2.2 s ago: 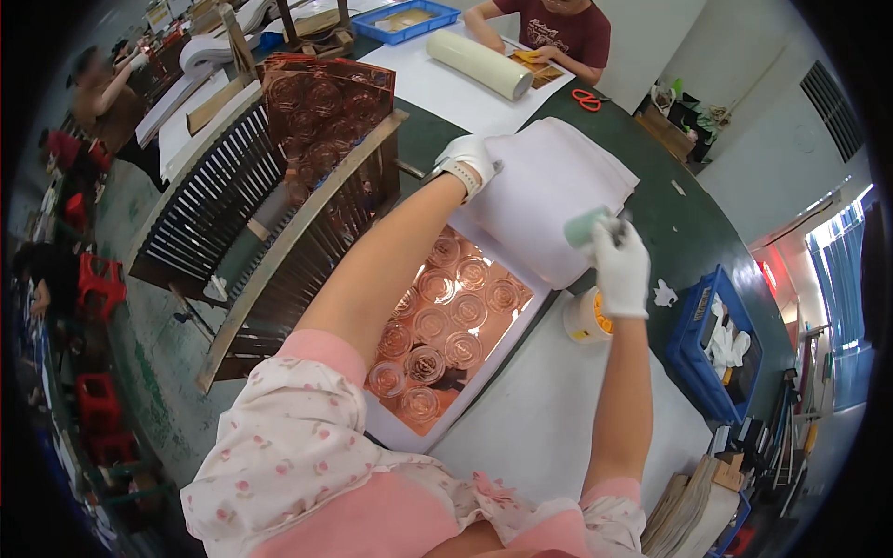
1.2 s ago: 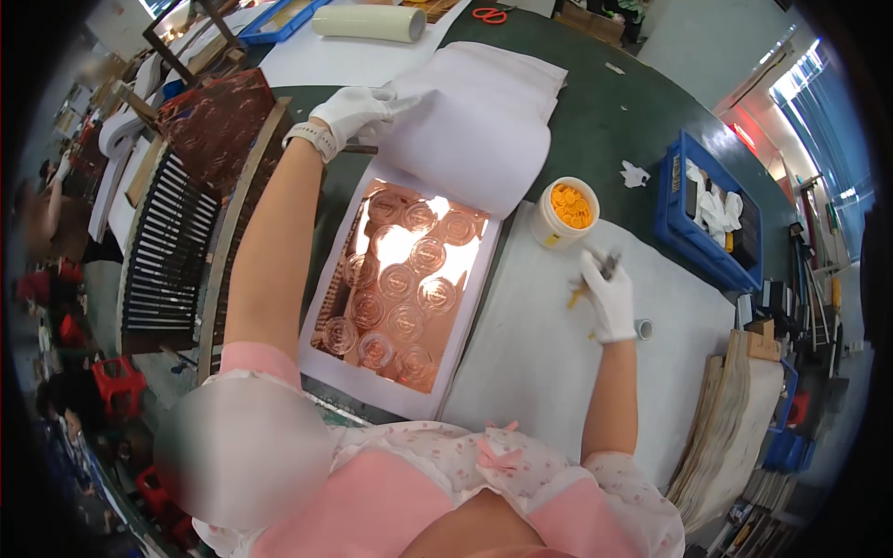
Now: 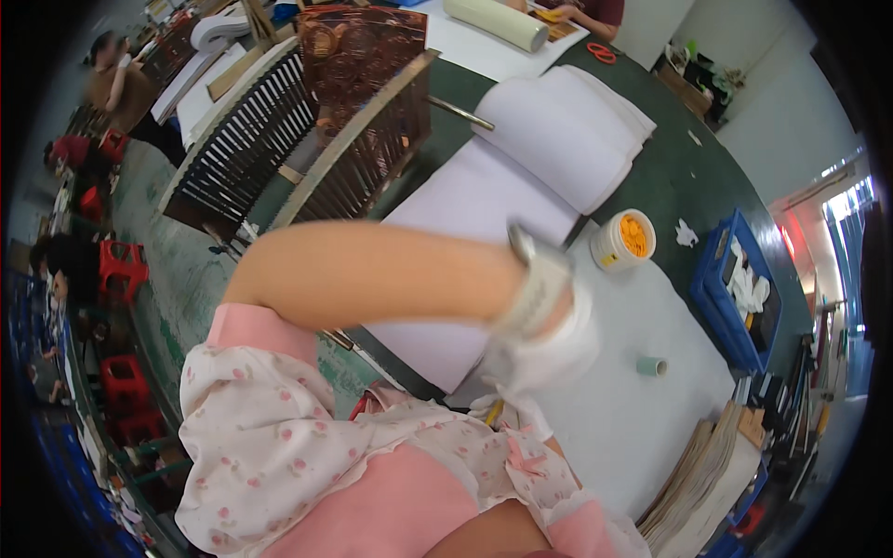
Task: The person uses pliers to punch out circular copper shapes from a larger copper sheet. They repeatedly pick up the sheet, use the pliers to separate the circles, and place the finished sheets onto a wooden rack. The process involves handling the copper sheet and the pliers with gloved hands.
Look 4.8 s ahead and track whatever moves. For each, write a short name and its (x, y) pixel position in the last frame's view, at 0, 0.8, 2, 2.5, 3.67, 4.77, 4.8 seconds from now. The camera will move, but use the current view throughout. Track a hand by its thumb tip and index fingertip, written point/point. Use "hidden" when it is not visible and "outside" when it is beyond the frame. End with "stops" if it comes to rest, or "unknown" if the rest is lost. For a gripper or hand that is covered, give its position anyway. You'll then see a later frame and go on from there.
yellow-handled pliers: (494, 412) (534, 406) stops
left hand: (539, 330)/(527, 312) (287, 25)/(285, 12) (302, 44)/(282, 50) (290, 51)/(289, 52) (293, 33)/(294, 38) (350, 44)/(330, 41) (355, 48)/(337, 44)
right hand: (494, 393)/(484, 399) (548, 401)/(536, 407) (549, 403)/(538, 409) (545, 398)/(535, 405) (547, 405)/(536, 413) (527, 399)/(519, 409) (527, 399)/(519, 409)

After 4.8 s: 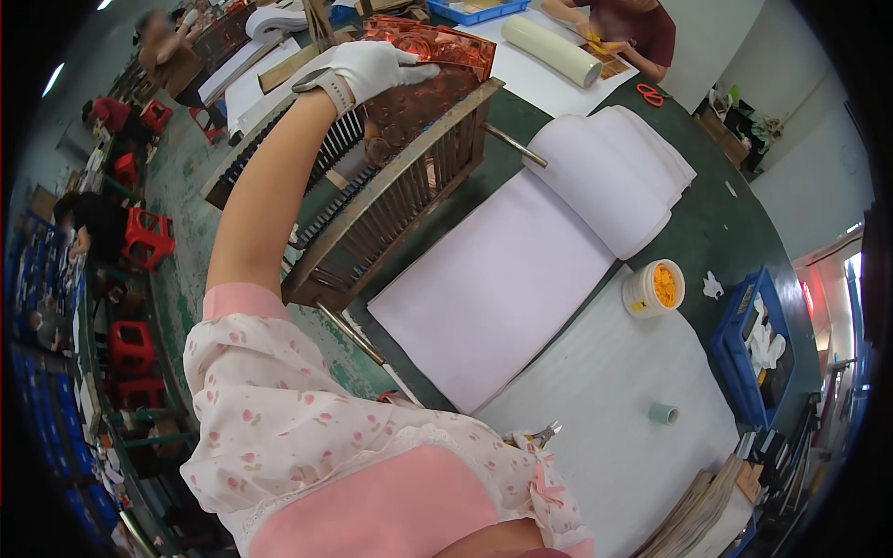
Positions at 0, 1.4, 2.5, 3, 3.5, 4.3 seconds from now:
yellow-handled pliers: (544, 434) (586, 399) (604, 535) (595, 485) (589, 504) (569, 516)
embossed copper sheet: (419, 100) (374, 72) (563, 391) stops
left hand: (417, 66)/(399, 59) outside (593, 461)/(610, 426) (570, 483)/(604, 447) (570, 481)/(604, 444) (549, 495)/(578, 470)
right hand: (540, 432)/(531, 440) (572, 384)/(561, 384) (609, 523)/(599, 512) (588, 474)/(594, 468) (582, 491)/(588, 486) (563, 507)/(568, 500)

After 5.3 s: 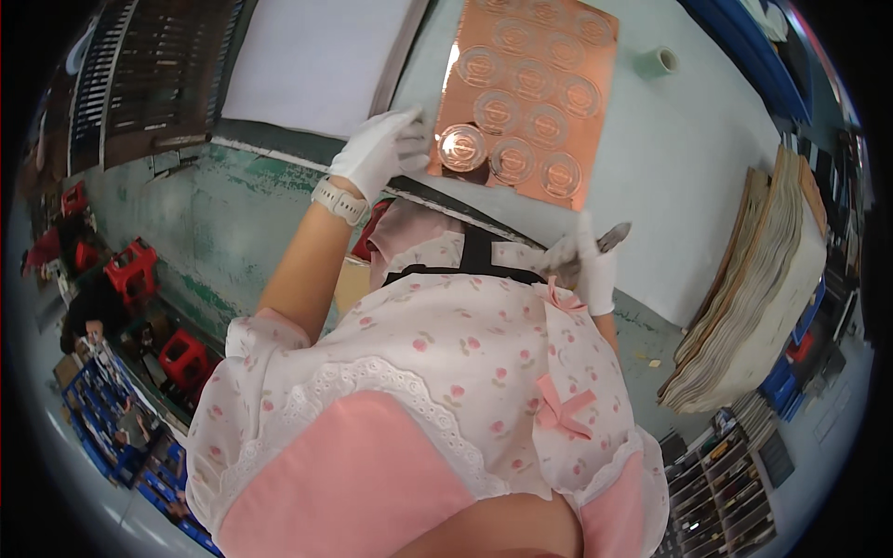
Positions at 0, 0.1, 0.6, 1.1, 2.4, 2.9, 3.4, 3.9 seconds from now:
yellow-handled pliers: (603, 243) (586, 220) (558, 225) (534, 227) (508, 209) (519, 210) (525, 215) (540, 194)
left hand: (414, 109)/(424, 114) (428, 118)/(439, 124) (480, 160)/(453, 195) (489, 174)/(441, 173) (460, 167)/(444, 160) (482, 178)/(444, 164) (483, 176)/(445, 161) (476, 162)/(443, 162)
right hand: (575, 218)/(570, 256) (559, 211)/(554, 237) (539, 210)/(529, 197) (507, 218)/(509, 199) (487, 202)/(486, 191) (486, 198)/(484, 184) (489, 201)/(486, 187) (506, 198)/(503, 201)

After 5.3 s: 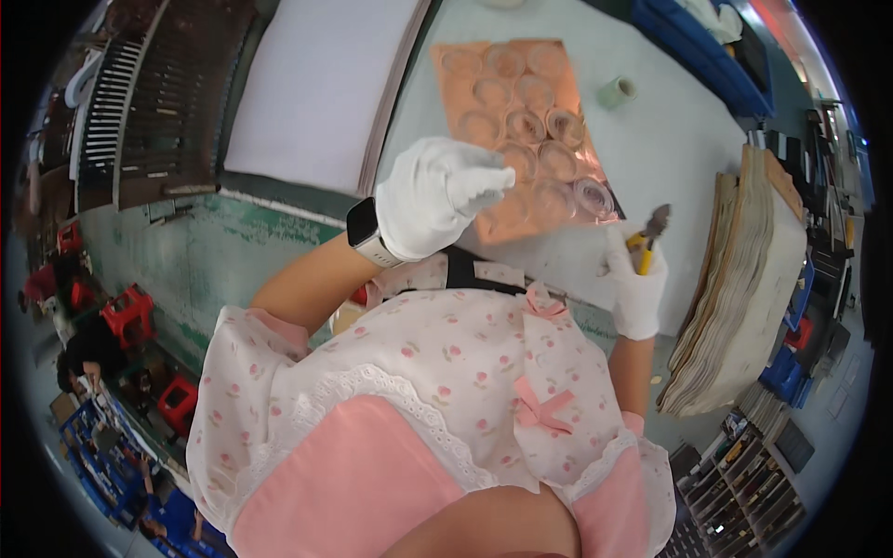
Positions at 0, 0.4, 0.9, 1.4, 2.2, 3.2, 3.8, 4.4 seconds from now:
yellow-handled pliers: (647, 239) (620, 206) (629, 220) (653, 220) (772, 142) (840, 251) (838, 259) (784, 235)
embossed copper sheet: (522, 134) (518, 135) (519, 138) (521, 136) (639, 131) (667, 130) (688, 164) (653, 240)
left hand: (484, 190)/(510, 176) (460, 207)/(494, 186) (444, 202)/(458, 199) (473, 198)/(472, 218) (599, 64)/(583, 28) outside outside (748, 202)/(631, 167)
right hand: (607, 237)/(610, 235) (597, 208)/(603, 208) (602, 215)/(604, 212) (622, 207)/(626, 203) (683, 115)/(710, 93) (800, 218)/(812, 187) (757, 197)/(802, 182) (779, 251)/(815, 210)

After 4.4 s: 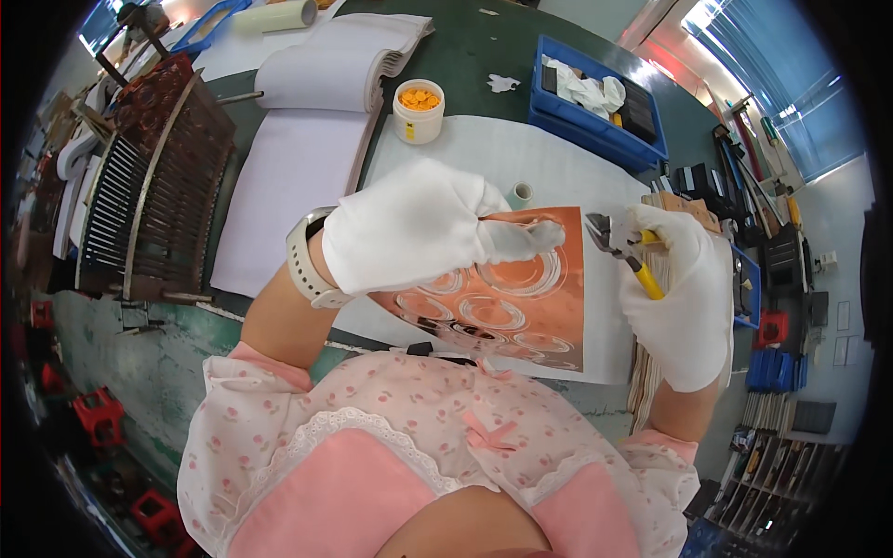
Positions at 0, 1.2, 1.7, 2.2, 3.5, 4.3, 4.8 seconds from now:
yellow-handled pliers: (625, 251) (613, 255) (610, 259) (606, 262) (641, 257) (632, 247) (635, 249)
embossed copper sheet: (495, 290) (503, 285) (501, 289) (501, 290) (511, 271) stops
left hand: (547, 245)/(478, 254) (521, 263)/(497, 255) (516, 269)/(498, 253) (519, 266)/(494, 253) (577, 240)/(586, 240) (525, 235)/(556, 242) (522, 234)/(552, 239)
right hand: (631, 264)/(641, 219) (650, 280)/(644, 236) (649, 287)/(641, 240) (631, 284)/(634, 251) (642, 267)/(653, 250) (636, 259)/(652, 238) (642, 262)/(660, 239)

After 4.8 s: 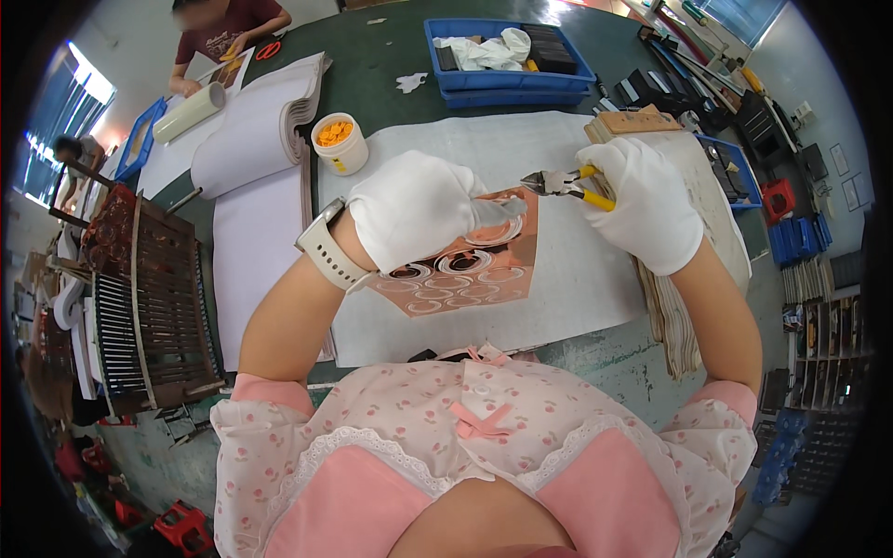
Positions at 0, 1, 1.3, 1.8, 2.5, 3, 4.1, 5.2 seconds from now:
yellow-handled pliers: (569, 184) (578, 185) (601, 161) (587, 194) (568, 190) (562, 189) (558, 180) (542, 168)
left hand: (449, 219)/(483, 210) (472, 222)/(476, 210) (486, 218)/(489, 215) (497, 225)/(490, 219) (461, 219)/(461, 222) (463, 228)/(464, 217) (445, 219)/(468, 210) (470, 221)/(459, 203)
right hand: (583, 194)/(589, 163) (603, 189)/(599, 172) (620, 177)/(621, 158) (630, 196)/(614, 168) (578, 198)/(586, 176) (572, 195)/(573, 180) (570, 185)/(572, 167) (554, 172)/(560, 149)

